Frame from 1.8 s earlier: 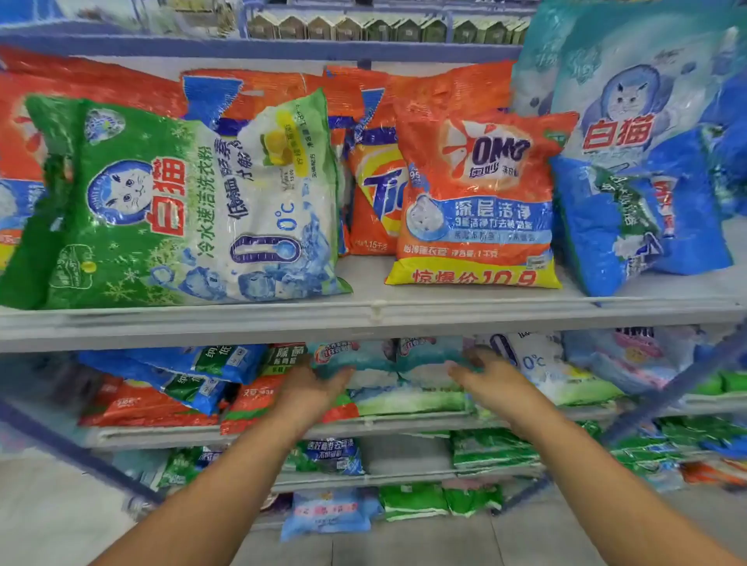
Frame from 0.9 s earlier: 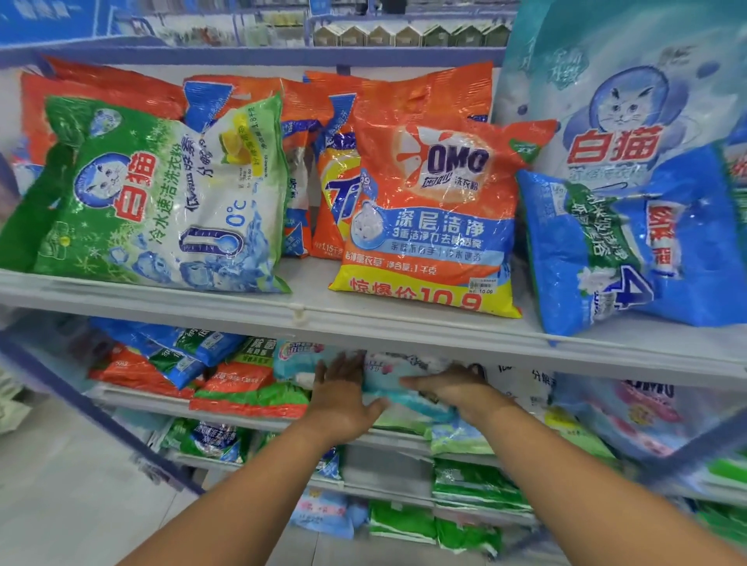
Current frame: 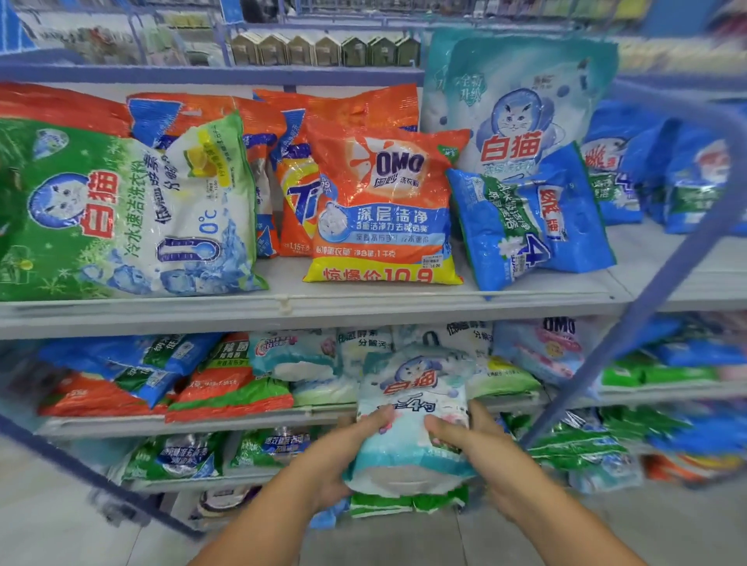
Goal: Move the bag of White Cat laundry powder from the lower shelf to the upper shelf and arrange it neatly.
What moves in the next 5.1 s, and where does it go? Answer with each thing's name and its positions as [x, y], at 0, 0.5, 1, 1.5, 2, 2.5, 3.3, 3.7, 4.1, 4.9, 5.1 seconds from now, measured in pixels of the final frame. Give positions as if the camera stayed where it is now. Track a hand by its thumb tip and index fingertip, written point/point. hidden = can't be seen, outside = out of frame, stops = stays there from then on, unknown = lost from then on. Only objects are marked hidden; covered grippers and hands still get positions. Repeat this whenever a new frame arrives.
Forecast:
teal White Cat detergent pouch: [411, 420] [498, 464] [539, 272] [401, 200] [396, 203] [388, 211] [396, 207] [398, 208] [403, 209] [533, 175] [522, 181]
blue laundry powder bag: [528, 222] [528, 222] [528, 222] [528, 222] [528, 222] [525, 228] [582, 205] [626, 207] [618, 214] stops
left hand: [404, 409]/[394, 418] [469, 501]/[448, 447] [519, 335]/[486, 284] [404, 205]/[336, 175] [440, 234]/[445, 214] [502, 226]/[482, 183] [496, 213]/[489, 184] [449, 202]/[430, 157] [390, 212]/[340, 204] [515, 211]/[488, 169] [508, 187]/[497, 175]
right hand: [424, 411]/[442, 407] [512, 482]/[505, 426] [556, 301]/[555, 270] [407, 225]/[430, 202] [453, 224]/[457, 225] [505, 219]/[565, 220] [617, 223]/[640, 190] [532, 213]/[572, 186] [429, 224]/[438, 224] [547, 207]/[578, 189] [550, 202]/[574, 193]

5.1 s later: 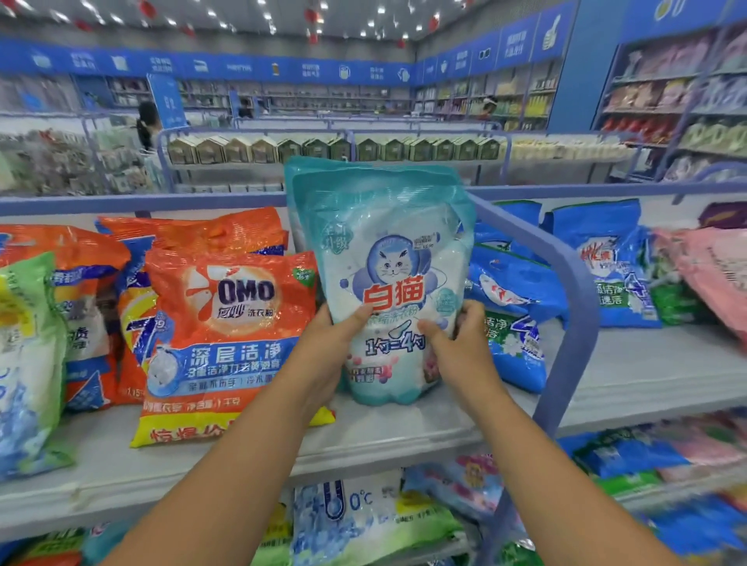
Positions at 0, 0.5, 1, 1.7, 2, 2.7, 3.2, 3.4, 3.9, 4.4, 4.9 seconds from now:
teal White Cat detergent pouch: [394, 298] [401, 293] [392, 282] stops
teal White Cat detergent pouch: [105, 540] [105, 540] [105, 540] [105, 540] [105, 540] [124, 540] outside outside outside [398, 512] [404, 298]
left hand: [373, 309]/[367, 293] [376, 340]/[337, 285] [330, 484]/[306, 435] outside/[40, 563] outside/[64, 530] [133, 544]/[118, 528] outside outside outside outside [377, 370]/[351, 334]
right hand: [424, 320]/[447, 309] [425, 348]/[468, 281] [361, 464]/[376, 399] outside/[194, 543] outside/[208, 519] [147, 535]/[172, 529] outside outside outside outside [428, 347]/[438, 325]

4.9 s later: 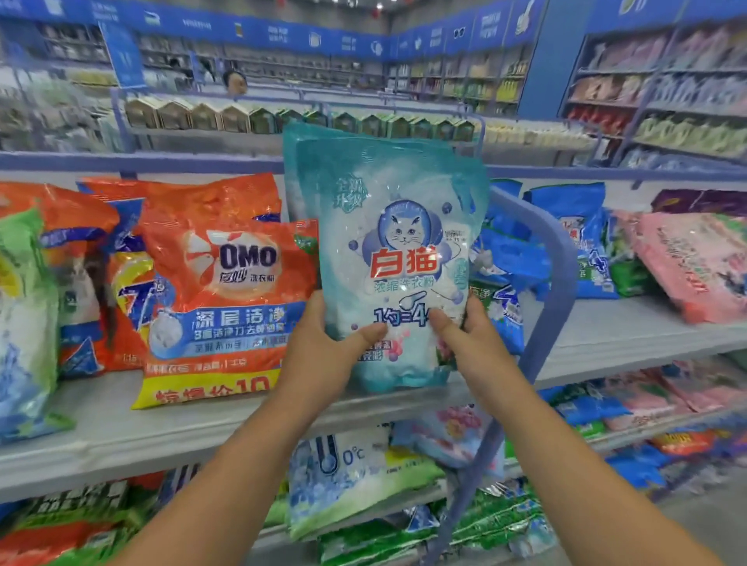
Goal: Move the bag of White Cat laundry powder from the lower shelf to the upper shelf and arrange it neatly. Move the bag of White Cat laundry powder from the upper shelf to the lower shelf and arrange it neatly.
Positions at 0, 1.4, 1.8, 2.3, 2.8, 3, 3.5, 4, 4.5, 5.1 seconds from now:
teal White Cat detergent pouch: [399, 268] [412, 281] stops
green and white White Cat laundry powder bag: [26, 327] [26, 327] [26, 327] [26, 327] [26, 327] [26, 327] outside outside outside outside
left hand: [383, 330]/[357, 298] [318, 476]/[280, 424] outside outside outside outside outside outside outside outside
right hand: [427, 310]/[435, 291] [391, 463]/[409, 387] outside/[216, 493] outside outside outside outside outside outside outside

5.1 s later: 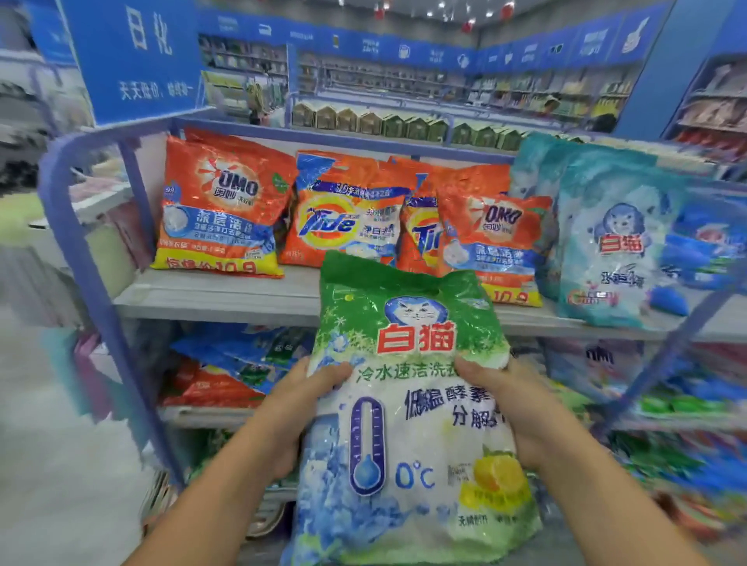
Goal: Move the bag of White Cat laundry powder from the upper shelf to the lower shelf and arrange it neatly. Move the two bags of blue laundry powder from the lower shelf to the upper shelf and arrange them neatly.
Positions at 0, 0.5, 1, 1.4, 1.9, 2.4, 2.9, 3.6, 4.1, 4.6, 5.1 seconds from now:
green and white White Cat laundry powder bag: [414, 414] [509, 554] [478, 470] [439, 408] [436, 376] [443, 379] [436, 381] stops
blue laundry powder bag: [228, 364] [228, 364] [228, 364] [228, 364] [228, 364] [228, 364] [228, 364] [228, 364] [234, 368] [217, 376] [197, 375]
blue laundry powder bag: [263, 347] [263, 347] [263, 347] [263, 347] [263, 347] [263, 347] [263, 347] [263, 347] [266, 355] [276, 361] [266, 384]
left hand: [354, 372]/[355, 368] [453, 518]/[439, 497] [453, 447]/[431, 421] [421, 390]/[388, 354] [436, 372]/[401, 350] [419, 375]/[405, 353] [401, 386]/[377, 371] [249, 407]/[219, 397] [267, 363]/[254, 385] [230, 384]/[218, 388] [227, 364]/[214, 382]
right hand: [450, 365]/[448, 353] [563, 528]/[546, 493] [503, 443]/[504, 427] [454, 395]/[475, 373] [448, 364]/[474, 342] [476, 363]/[474, 348] [455, 378]/[453, 353] [310, 387]/[321, 360] [280, 375]/[291, 360] [259, 396]/[276, 373] [271, 375]/[304, 366]

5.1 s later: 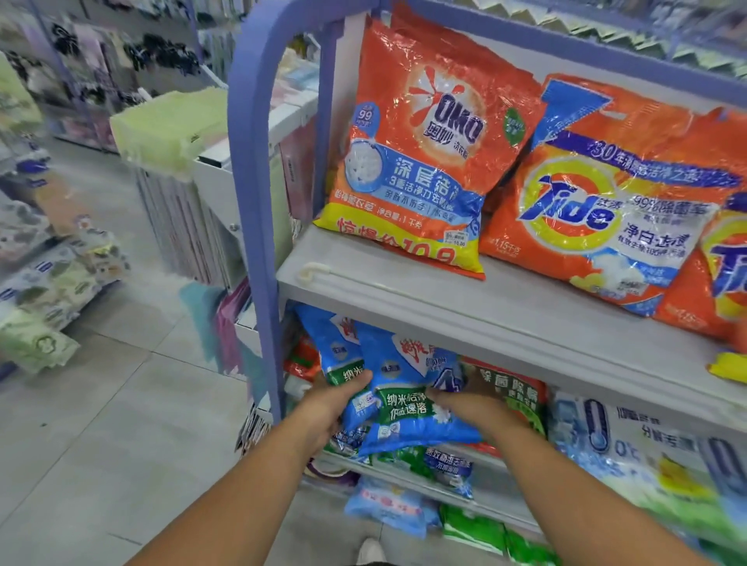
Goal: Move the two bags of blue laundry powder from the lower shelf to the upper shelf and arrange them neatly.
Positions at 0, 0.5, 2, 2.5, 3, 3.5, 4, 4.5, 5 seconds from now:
blue laundry powder bag: [338, 362] [342, 378] outside outside outside outside outside outside outside
blue laundry powder bag: [411, 391] [426, 431] outside outside outside outside outside outside outside
left hand: [381, 368]/[348, 364] [368, 401]/[368, 402] outside outside outside outside outside outside outside
right hand: [422, 385]/[451, 374] [442, 448]/[449, 439] outside unknown

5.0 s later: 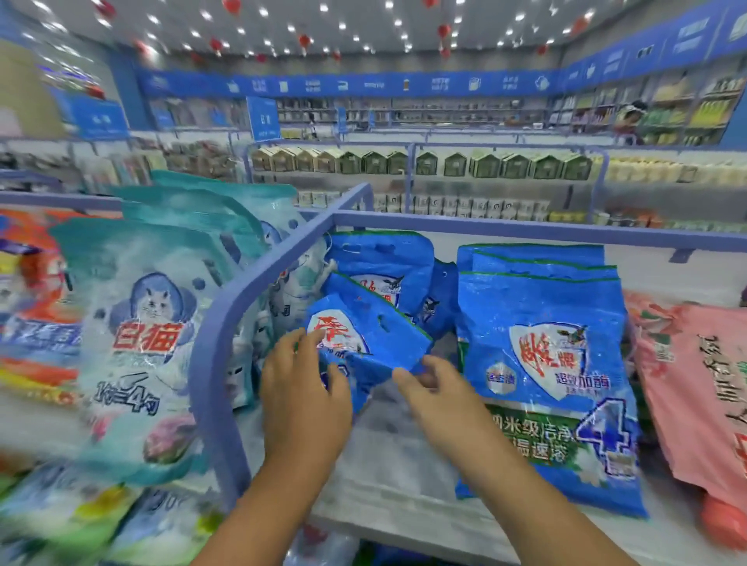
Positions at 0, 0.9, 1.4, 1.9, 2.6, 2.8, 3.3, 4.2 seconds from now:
blue laundry powder bag: [356, 344] [377, 332] [380, 341] [391, 343] [389, 348] [395, 350] [398, 332] [379, 325]
left hand: [327, 367]/[319, 340] [358, 308]/[321, 308] [378, 282]/[345, 284] [395, 278]/[349, 268] [381, 267]/[345, 271] [390, 265]/[349, 253] [370, 248]/[327, 246] [378, 346]/[363, 306]
right hand: [392, 368]/[402, 360] [405, 288]/[426, 289] [414, 287]/[412, 292] [434, 285]/[441, 292] [429, 280]/[437, 289] [430, 288]/[427, 290] [449, 274]/[446, 281] [399, 328]/[436, 298]

